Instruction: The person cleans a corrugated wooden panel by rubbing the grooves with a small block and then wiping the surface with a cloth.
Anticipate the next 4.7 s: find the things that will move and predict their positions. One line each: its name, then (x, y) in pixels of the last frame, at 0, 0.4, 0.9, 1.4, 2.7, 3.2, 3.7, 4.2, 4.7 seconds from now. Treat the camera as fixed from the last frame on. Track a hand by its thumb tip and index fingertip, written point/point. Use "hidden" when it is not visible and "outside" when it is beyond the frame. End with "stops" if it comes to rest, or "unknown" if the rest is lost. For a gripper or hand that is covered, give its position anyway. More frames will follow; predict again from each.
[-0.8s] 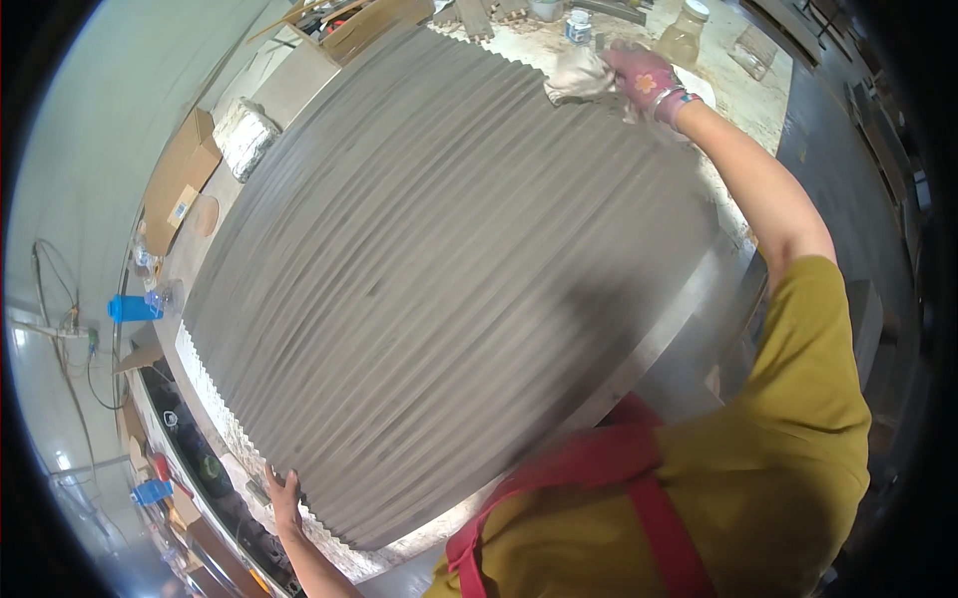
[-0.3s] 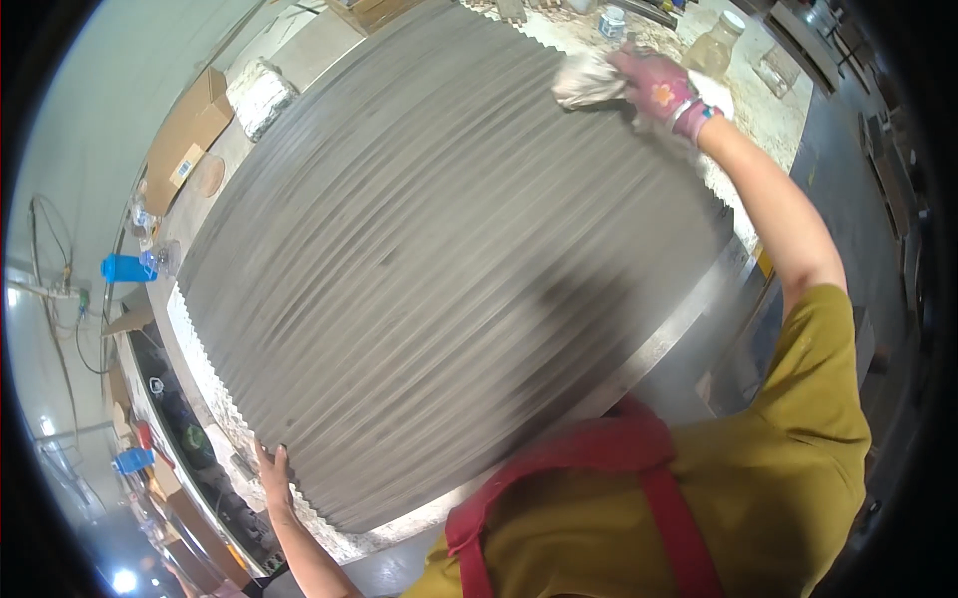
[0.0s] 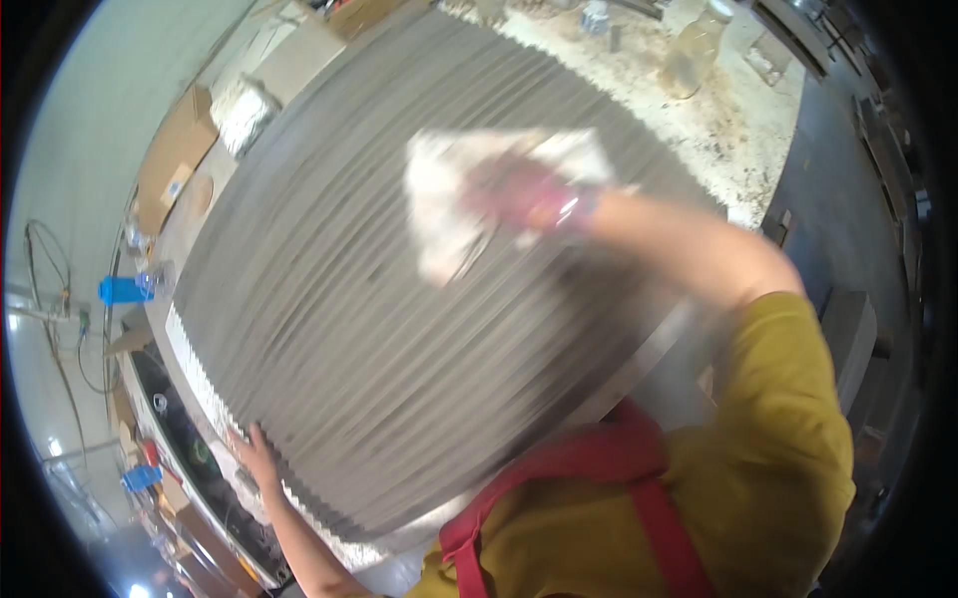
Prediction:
stained white cloth: (472, 187) (556, 95) (344, 305) (551, 66) (578, 25) (403, 202) (372, 218) (457, 127) (431, 129)
right hand: (467, 200)/(473, 187) (595, 91)/(555, 67) (323, 333)/(324, 319) (585, 64)/(546, 47) (603, 23)/(595, 5) (420, 220)/(386, 188) (395, 215)/(358, 197) (471, 124)/(459, 109) (452, 132)/(436, 108)

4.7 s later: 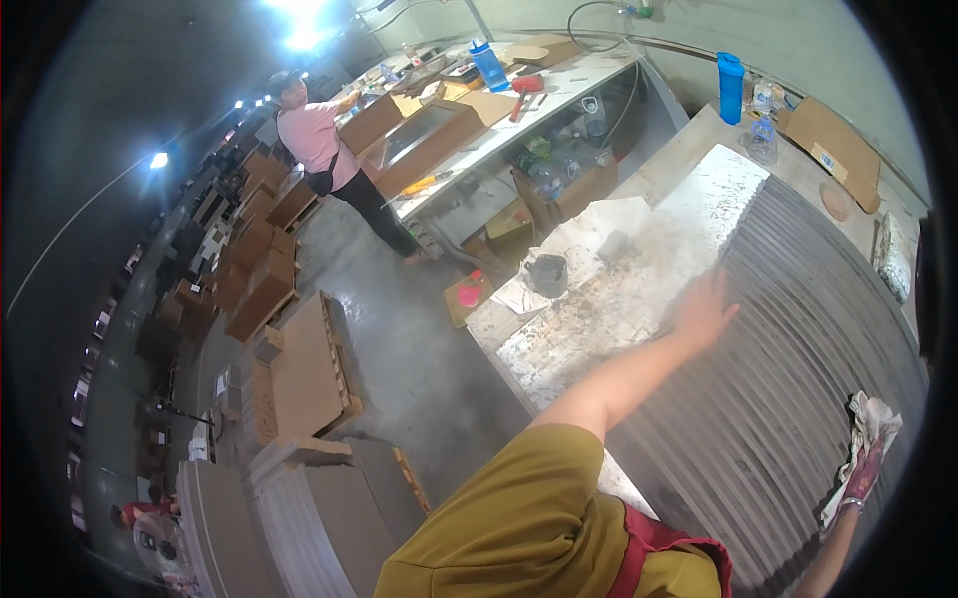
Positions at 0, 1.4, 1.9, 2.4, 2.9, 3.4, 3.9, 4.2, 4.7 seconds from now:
small gray sanding block: (614, 247) (614, 247) (614, 247) (614, 247) (614, 247) (610, 241) (724, 246) (717, 235) (729, 249)
left hand: (733, 308)/(717, 269) (733, 310)/(717, 273) (728, 310)/(712, 277) (730, 311)/(713, 269) (701, 275)/(681, 239) (615, 255)/(598, 247) (707, 254)/(711, 235) (699, 245)/(710, 229) (703, 248)/(720, 237)

